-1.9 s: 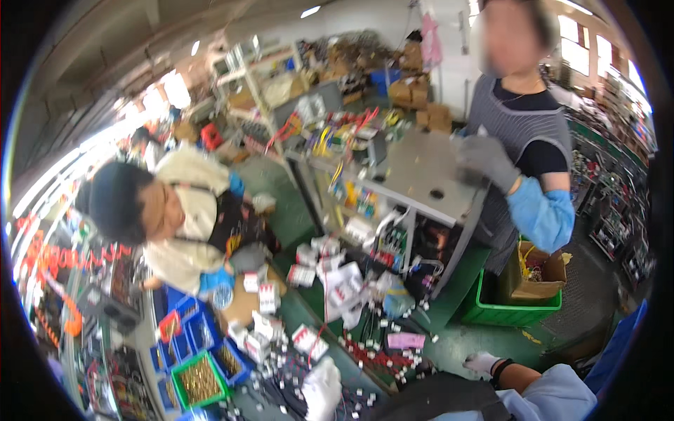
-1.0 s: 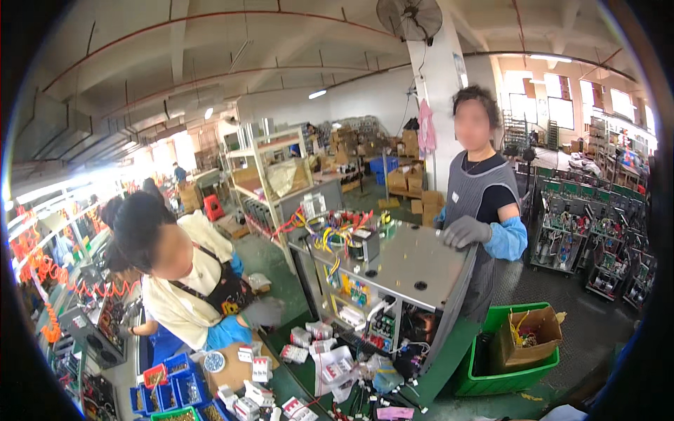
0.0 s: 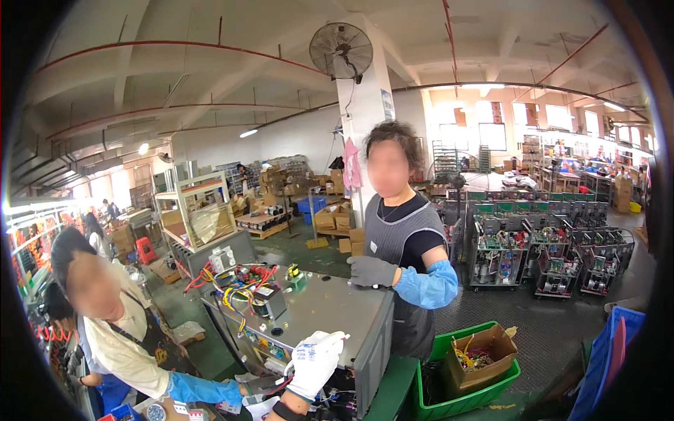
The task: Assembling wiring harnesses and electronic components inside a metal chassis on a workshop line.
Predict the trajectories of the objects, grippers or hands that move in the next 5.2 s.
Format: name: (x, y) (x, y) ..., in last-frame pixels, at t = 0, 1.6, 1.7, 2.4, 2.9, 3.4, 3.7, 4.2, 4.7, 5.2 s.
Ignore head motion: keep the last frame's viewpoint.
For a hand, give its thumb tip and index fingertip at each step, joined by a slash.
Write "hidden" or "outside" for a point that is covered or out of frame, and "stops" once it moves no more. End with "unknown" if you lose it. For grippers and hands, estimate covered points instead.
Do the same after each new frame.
red wire with white connectors: (284, 381) (279, 385) (284, 383) (295, 420) stops
left hand: (339, 345)/(342, 338) (298, 406)/(301, 399) (299, 405)/(301, 398) outside/(302, 420) outside outside outside outside outside outside

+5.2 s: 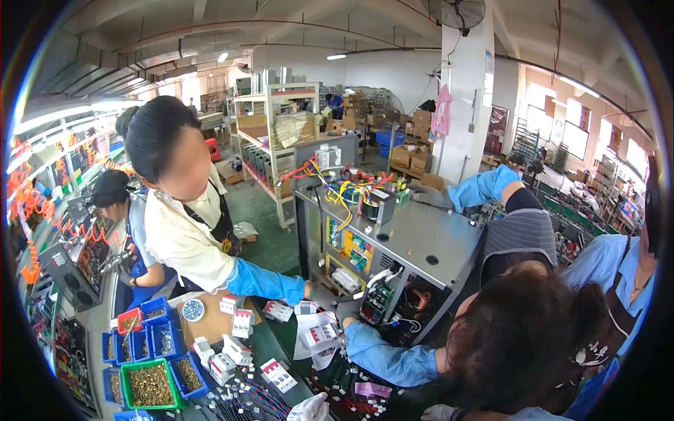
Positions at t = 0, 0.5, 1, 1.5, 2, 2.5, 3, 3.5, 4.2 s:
red wire with white connectors: (396, 332) (396, 332) (396, 332) (396, 332) (396, 332) (396, 332) (396, 332) (396, 332) (381, 337)
left hand: (327, 405)/(324, 397) (330, 403)/(327, 394) (351, 396)/(350, 388) (341, 402)/(340, 396) (332, 407)/(328, 400) (328, 414)/(326, 404) (336, 412)/(335, 404) (340, 410)/(339, 401) (365, 339)/(363, 332)
right hand: (421, 418)/(423, 415) (423, 420)/outside (456, 374)/(449, 372) (451, 311)/(459, 281) (458, 304)/(451, 294) (449, 327)/(445, 318) (423, 357)/(418, 354) (404, 401)/(405, 394) (444, 401)/(445, 393)

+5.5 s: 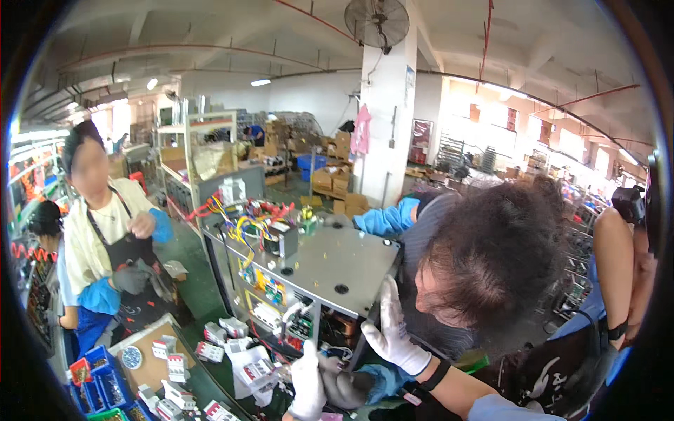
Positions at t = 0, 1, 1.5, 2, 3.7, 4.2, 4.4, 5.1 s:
red wire with white connectors: hidden (340, 287) (340, 287) (340, 287) (334, 286) (323, 299) stops
left hand: (311, 348)/(334, 365) (293, 394)/(292, 384) (304, 416)/(306, 408) outside/(318, 416) (336, 307)/(325, 286) (304, 359)/(303, 343) (292, 368)/(291, 350) (303, 400)/(298, 387)
right hand: (362, 329)/(389, 283) (381, 368)/(374, 348) (374, 407)/(357, 391) (370, 391)/(360, 380) (402, 291)/(397, 278) (389, 311)/(389, 285) (390, 309)/(389, 288) (385, 372)/(381, 364)

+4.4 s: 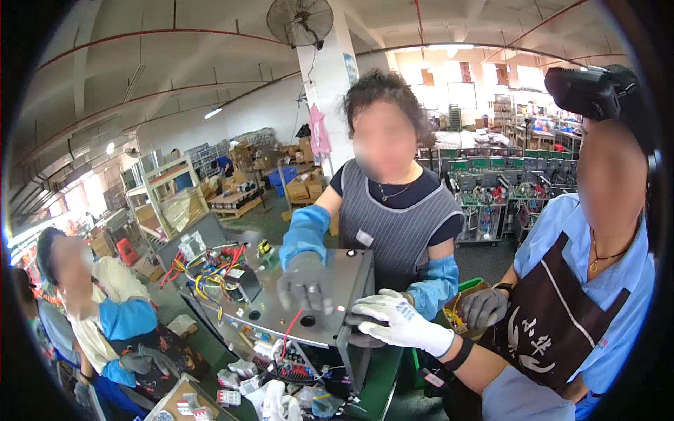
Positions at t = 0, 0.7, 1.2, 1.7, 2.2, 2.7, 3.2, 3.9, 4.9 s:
red wire with white connectors: (290, 329) (290, 329) (290, 329) (304, 360) (265, 356) (187, 324) (260, 350) (263, 345) (267, 303)
left hand: (291, 401)/(284, 386) outside/(306, 415) (304, 415)/(296, 404) (305, 384)/(306, 374) (242, 386)/(244, 382) (199, 347)/(209, 341) (260, 344)/(269, 343) (265, 333)/(274, 332) (269, 318)/(266, 302)
right hand: (363, 328)/(358, 306) (382, 387)/(378, 378) (457, 413)/(458, 411) (412, 420)/(414, 414) (358, 381)/(346, 373) (330, 341)/(324, 333) (281, 340)/(275, 322) (276, 319)/(274, 306) (307, 295)/(304, 288)

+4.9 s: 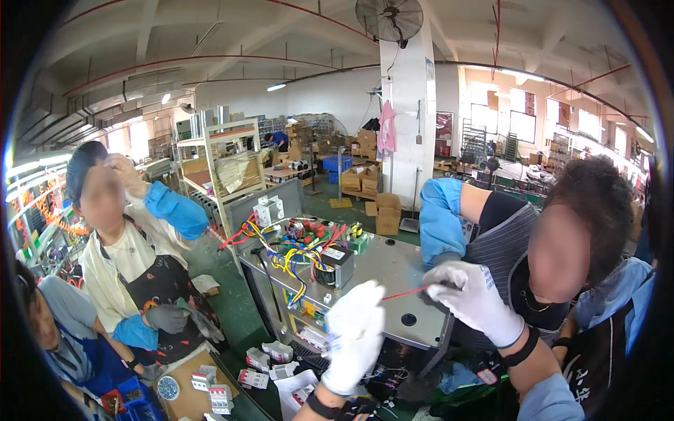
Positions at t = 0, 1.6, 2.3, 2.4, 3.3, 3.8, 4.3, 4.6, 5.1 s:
red wire with white connectors: (400, 295) (390, 306) (376, 314) (373, 312) (363, 315) stops
left hand: (379, 311)/(380, 293) (445, 309)/(453, 285) (436, 308)/(440, 303) (438, 307)/(440, 303) (418, 332)/(416, 331) (418, 334)/(414, 336) (418, 333)/(416, 327) (418, 333)/(416, 326) (417, 336)/(414, 332)
right hand: (432, 291)/(429, 284) (460, 309)/(456, 292) (467, 344)/(470, 323) (464, 344)/(467, 322) (433, 333)/(431, 321) stops

